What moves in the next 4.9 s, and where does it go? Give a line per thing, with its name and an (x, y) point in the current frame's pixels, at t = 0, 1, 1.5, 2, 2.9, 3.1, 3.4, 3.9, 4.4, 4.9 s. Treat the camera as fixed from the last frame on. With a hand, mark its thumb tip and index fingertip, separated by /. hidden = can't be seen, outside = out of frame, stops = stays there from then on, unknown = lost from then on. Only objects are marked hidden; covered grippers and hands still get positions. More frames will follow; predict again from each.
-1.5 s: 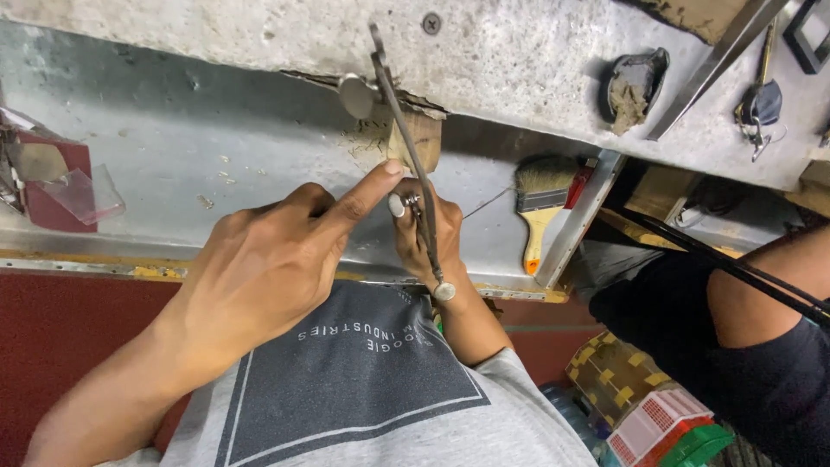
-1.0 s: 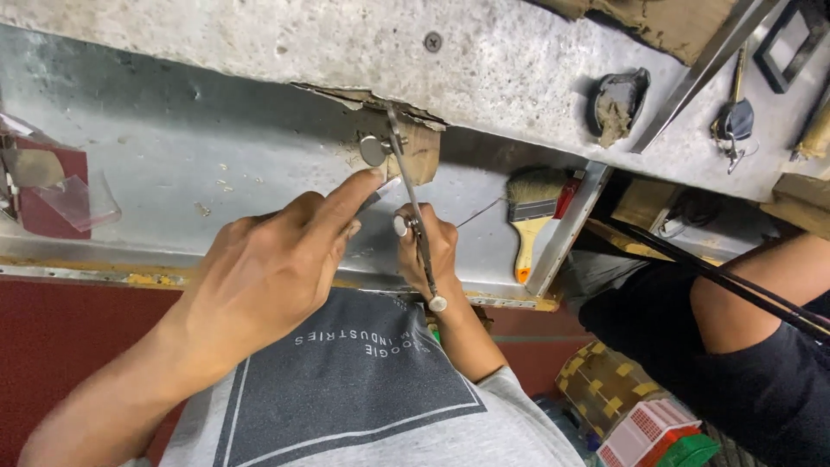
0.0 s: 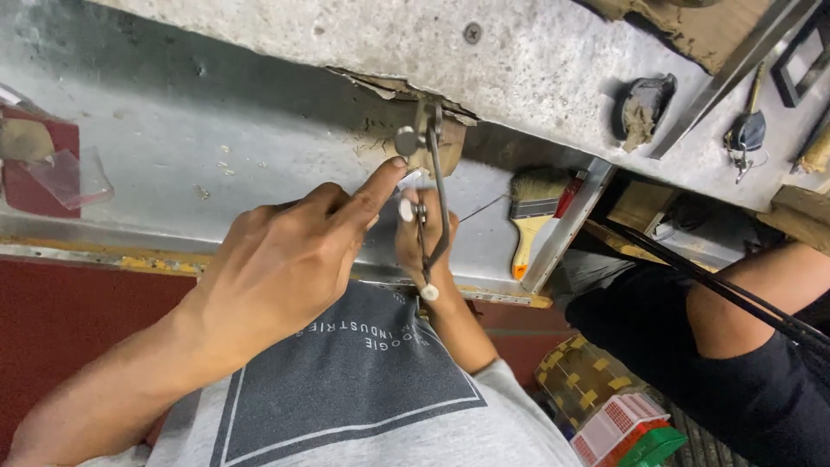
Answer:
jeweler's saw: (436, 195) (428, 208) (424, 198) (429, 182) (422, 184) (419, 196) (413, 200) (423, 187) (426, 202) (421, 187)
right hand: (412, 193)/(411, 205) (412, 203)/(411, 222) (412, 191)/(407, 205) (409, 176)/(410, 201) (411, 182)/(416, 207) (408, 196)/(406, 212) (408, 174)/(417, 191) (410, 175)/(408, 178) (408, 184)/(407, 202) (408, 185)/(401, 200)

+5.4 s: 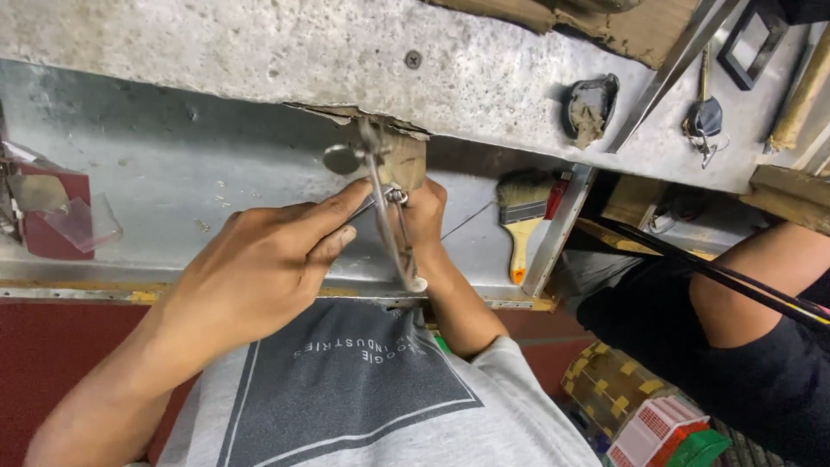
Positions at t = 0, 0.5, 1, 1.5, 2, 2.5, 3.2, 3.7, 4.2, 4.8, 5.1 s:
jeweler's saw: (384, 211) (409, 214) (417, 212) (420, 212) (443, 204) (439, 204) (437, 200) (437, 206) (425, 218) (431, 214) (439, 192)
left hand: (324, 245)/(371, 179) (328, 261)/(366, 203) (337, 258)/(367, 200) (327, 253)/(367, 191) (324, 250)/(371, 188) (332, 248)/(366, 201) (339, 244)/(365, 191) (342, 242)/(365, 188) (336, 239)/(365, 191) (339, 245)/(368, 187) (337, 245)/(368, 205)
right hand: (395, 201)/(399, 209) (383, 198)/(378, 208) (387, 204)/(385, 182) (389, 201)/(389, 208) (388, 199)/(392, 210) (394, 205)/(403, 222) (389, 208)/(400, 230) stops

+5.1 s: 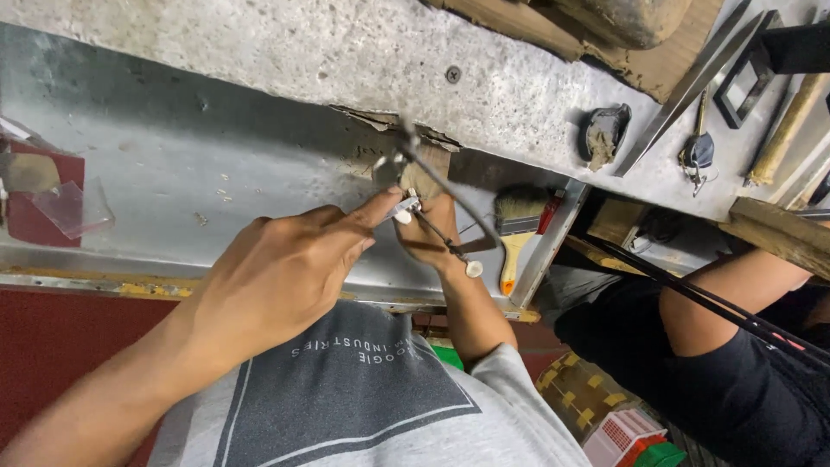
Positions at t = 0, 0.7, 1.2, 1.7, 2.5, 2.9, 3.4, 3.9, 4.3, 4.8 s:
jeweler's saw: (447, 201) (440, 220) (437, 209) (426, 214) (421, 202) (427, 206) (408, 213) (411, 222) (407, 223) (433, 215)
left hand: (359, 247)/(392, 211) (360, 255)/(388, 202) (362, 250)/(382, 213) (363, 249)/(396, 194) (360, 246)/(393, 195) (359, 248)/(393, 193) (345, 249)/(390, 199) (349, 250)/(392, 198) (351, 247)/(392, 198) (366, 252)/(399, 199)
right hand: (399, 220)/(407, 236) (405, 221)/(415, 243) (395, 222)/(397, 233) (392, 219)/(388, 211) (411, 207)/(410, 228) (399, 210)/(411, 234) (401, 211)/(411, 234) (405, 225)/(407, 235) (406, 216)/(410, 230) (407, 215)/(407, 229)

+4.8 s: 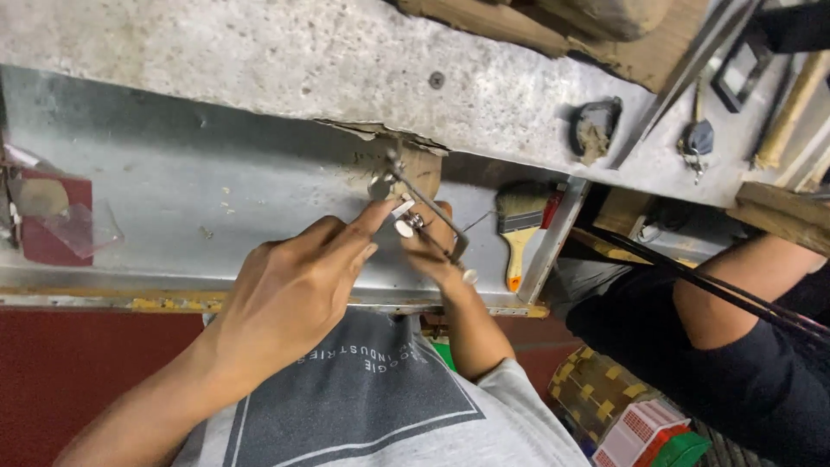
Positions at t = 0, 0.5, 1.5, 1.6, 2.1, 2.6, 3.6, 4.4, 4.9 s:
jeweler's saw: (431, 215) (432, 208) (433, 211) (433, 211) (435, 215) (435, 217) (420, 215) (412, 217) (415, 222)
pliers gripping a small metal piece: (394, 214) (384, 228) (385, 222) stops
left hand: (360, 257)/(389, 203) (346, 270)/(376, 215) (351, 263)/(375, 218) (351, 261)/(377, 217) (355, 259)/(377, 213) (358, 259)/(383, 213) (361, 255)/(387, 197) stops
right hand: (405, 217)/(405, 231) (395, 214)/(396, 228) (429, 186)/(406, 181) (432, 188)/(408, 181) (424, 193)/(416, 184) (400, 213)/(398, 192) (400, 212)/(397, 222) (386, 204)/(397, 224) (392, 214)/(409, 239)

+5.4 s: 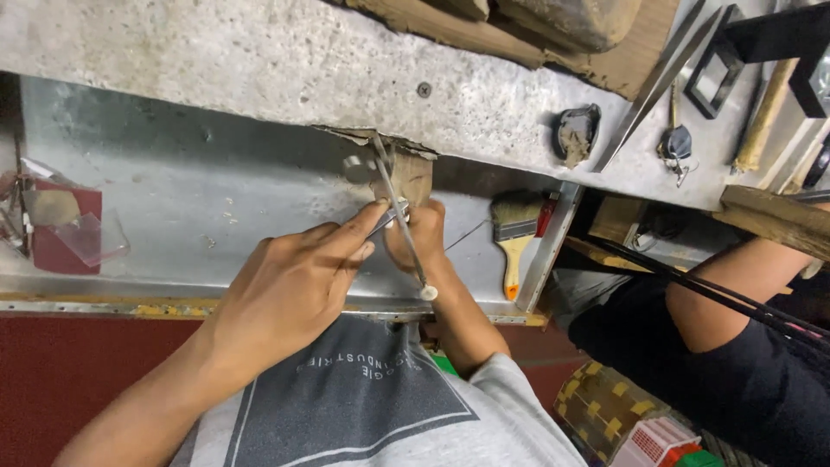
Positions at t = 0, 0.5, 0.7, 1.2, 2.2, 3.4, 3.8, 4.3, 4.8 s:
jeweler's saw: (399, 214) (391, 215) (399, 222) (379, 204) (420, 194) (441, 200) (425, 217) (409, 223) (404, 210)
right hand: (396, 216)/(407, 235) (400, 221)/(404, 235) (398, 216)/(398, 228) (393, 214)/(401, 228) (383, 211)/(406, 232) (388, 202)/(395, 189) (384, 194)/(401, 182) (393, 210)/(401, 228) (383, 198)/(378, 211)

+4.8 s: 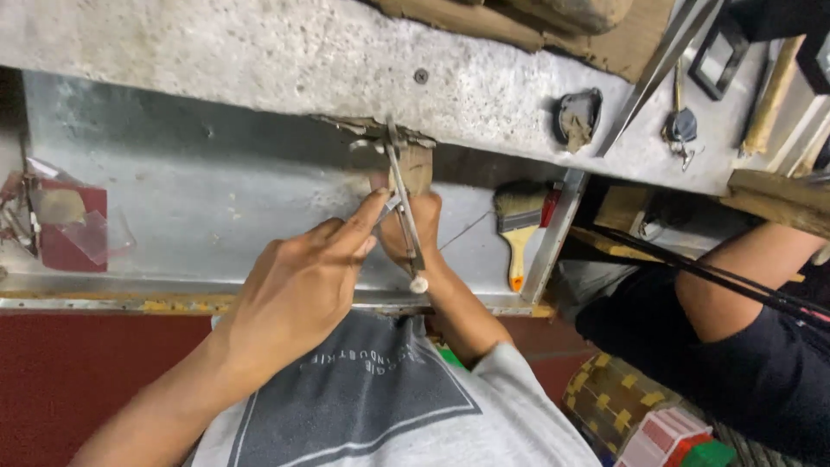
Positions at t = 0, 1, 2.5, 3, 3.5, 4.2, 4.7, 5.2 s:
jeweler's saw: (405, 202) (446, 168) (434, 211) (433, 210) (426, 214) (426, 209) (410, 222) (414, 217)
pliers gripping a small metal piece: (386, 210) (348, 213) (366, 202) (369, 200) (370, 203) (370, 202) (377, 202) (376, 199)
left hand: (346, 252)/(378, 189) (348, 235)/(370, 189) (344, 230)/(377, 187) (345, 231)/(375, 194) (343, 232)/(373, 191) (336, 230)/(374, 185) (344, 234)/(374, 197) (340, 236)/(374, 184)
right hand: (384, 190)/(379, 203) (376, 218)/(408, 229) (411, 190)/(394, 198) (420, 186)/(410, 188) (386, 188)/(380, 190) (389, 203)/(391, 216) (390, 197)/(405, 216) (395, 197)/(412, 224)

